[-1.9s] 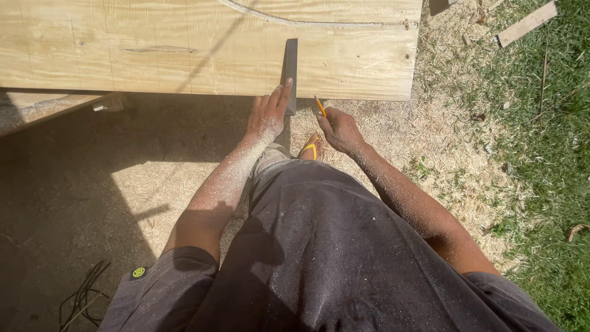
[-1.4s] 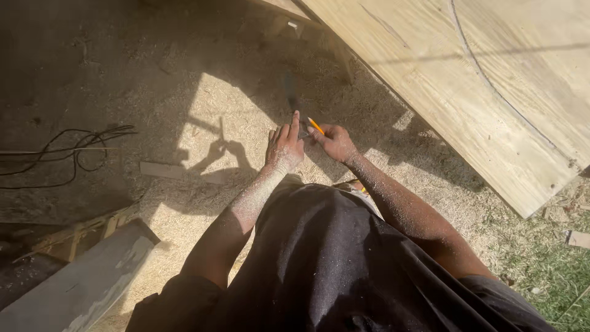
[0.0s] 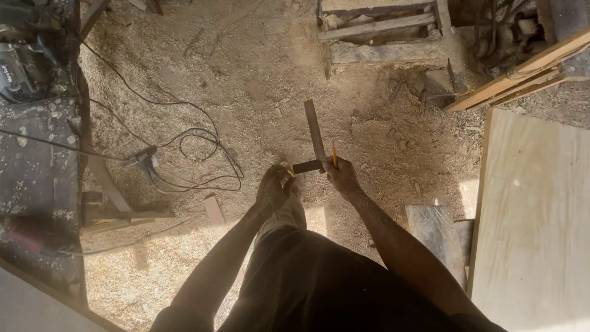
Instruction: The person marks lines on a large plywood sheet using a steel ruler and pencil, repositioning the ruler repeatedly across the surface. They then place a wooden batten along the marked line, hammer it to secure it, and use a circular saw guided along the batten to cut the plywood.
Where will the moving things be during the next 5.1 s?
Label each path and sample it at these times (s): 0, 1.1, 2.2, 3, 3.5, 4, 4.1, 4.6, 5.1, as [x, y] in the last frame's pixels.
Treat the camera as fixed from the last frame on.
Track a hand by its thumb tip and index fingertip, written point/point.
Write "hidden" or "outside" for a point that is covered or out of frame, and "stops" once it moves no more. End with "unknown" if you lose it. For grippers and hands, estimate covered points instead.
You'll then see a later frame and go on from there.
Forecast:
steel try square: [315, 138] outside outside outside outside outside outside hidden hidden
orange pencil: [335, 156] outside hidden hidden hidden hidden hidden hidden hidden
black claw hammer: hidden outside outside outside outside outside [464, 5] [402, 155] [348, 320]
long wooden batten: hidden outside outside outside outside outside outside [461, 150] outside
left hand: [296, 178]/[290, 173] outside outside outside outside outside outside [384, 115]/[413, 109] [372, 255]/[396, 260]
right hand: [322, 160]/[320, 165] outside outside outside outside outside outside/[448, 4] [390, 138]/[386, 146] [347, 295]/[340, 297]

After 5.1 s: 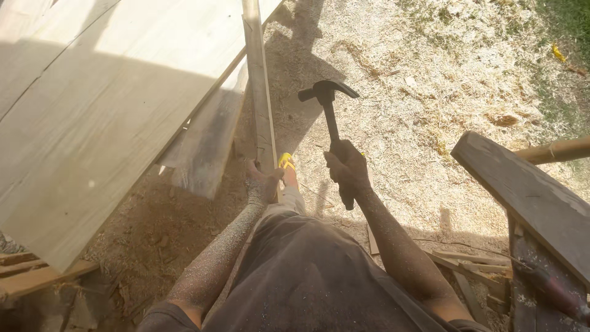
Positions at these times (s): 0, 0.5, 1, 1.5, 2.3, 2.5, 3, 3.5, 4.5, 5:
black claw hammer: [334, 136] [379, 20] outside outside outside outside outside outside outside outside
long wooden batten: [259, 88] outside outside outside outside outside outside outside stops
left hand: [281, 171]/[259, 158] [313, 48]/[293, 44] outside outside outside outside outside stops
right hand: [326, 154]/[330, 153] [366, 37]/[370, 40] outside outside outside outside outside outside outside outside

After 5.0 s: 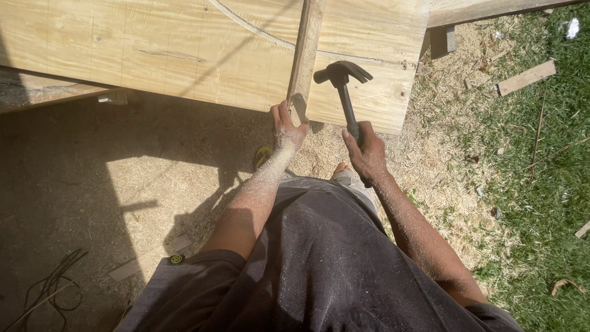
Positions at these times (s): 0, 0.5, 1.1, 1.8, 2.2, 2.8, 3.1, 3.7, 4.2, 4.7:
black claw hammer: [350, 116] [328, 123] [325, 121] [348, 105] [349, 79] [362, 61] [354, 58] stops
long wooden batten: [309, 37] [308, 35] [309, 32] stops
left hand: [306, 121]/[286, 97] [307, 119]/[285, 96] [307, 119]/[284, 96] [303, 118]/[283, 91] [312, 60]/[287, 39] [320, 56]/[300, 27] stops
right hand: [345, 135]/[353, 132] [335, 137]/[339, 137] [328, 136]/[336, 142] [353, 117]/[356, 129] [353, 90]/[354, 106] [369, 54]/[358, 80] [360, 51]/[349, 76] stops

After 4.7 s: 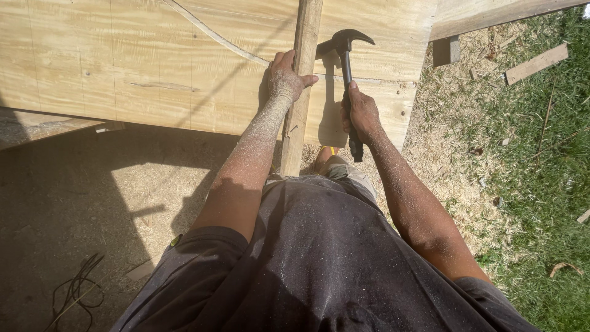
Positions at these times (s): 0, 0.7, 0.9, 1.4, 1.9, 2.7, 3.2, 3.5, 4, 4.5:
black claw hammer: [348, 88] [348, 88] [348, 86] outside outside [348, 113] [325, 161] [323, 164] [339, 170] [329, 138]
long wooden batten: [305, 53] [305, 54] [304, 51] [303, 39] [303, 32] [296, 64] [295, 74] [294, 80] [296, 90] [298, 79]
left hand: [317, 81]/[294, 51] [318, 81]/[291, 41] [317, 81]/[300, 31] [317, 79]/[296, 33] [306, 72]/[298, 41] [302, 101]/[299, 65] [289, 100]/[266, 93] [294, 137]/[282, 131] [300, 134]/[302, 134] [300, 129]/[297, 130]
right hand: [354, 81]/[344, 106] [354, 83]/[344, 107] [352, 81]/[346, 105] [392, 2]/[383, 14] [342, 12]/[347, 33] [351, 124]/[348, 134] [331, 173]/[335, 180] [329, 176]/[334, 184] [343, 182]/[347, 176] [339, 147]/[344, 153]

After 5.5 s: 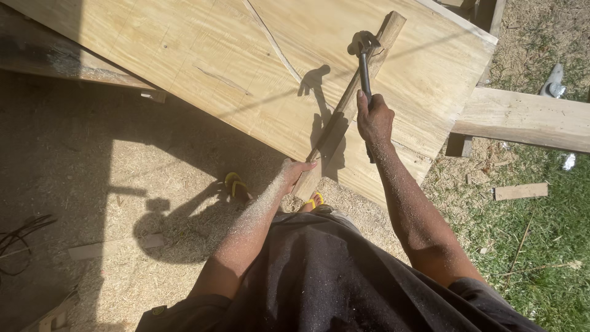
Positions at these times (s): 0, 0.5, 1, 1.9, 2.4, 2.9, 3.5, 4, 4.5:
black claw hammer: [366, 88] [223, 59] [152, 37] stops
left hand: [316, 160]/[311, 164] [162, 124]/[165, 134] [42, 164]/[58, 172] outside outside outside outside outside outside
right hand: [360, 91]/[366, 110] [200, 72]/[215, 72] [19, 90]/[18, 81] outside outside outside outside outside outside

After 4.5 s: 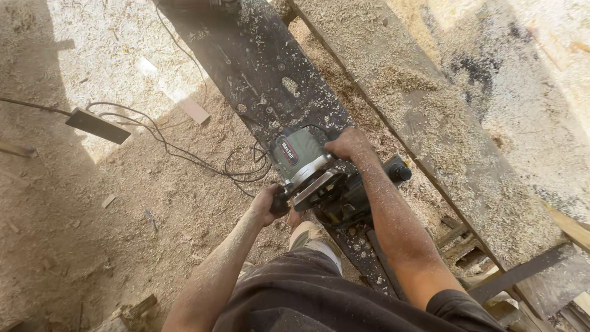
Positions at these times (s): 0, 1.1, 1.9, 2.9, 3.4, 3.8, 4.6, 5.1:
gray-green corded electric router: [304, 161] [2, 239] outside outside outside outside outside outside
left hand: [276, 186]/[283, 189] outside outside outside outside outside outside outside
right hand: [327, 149]/[343, 146] outside outside outside outside outside outside outside

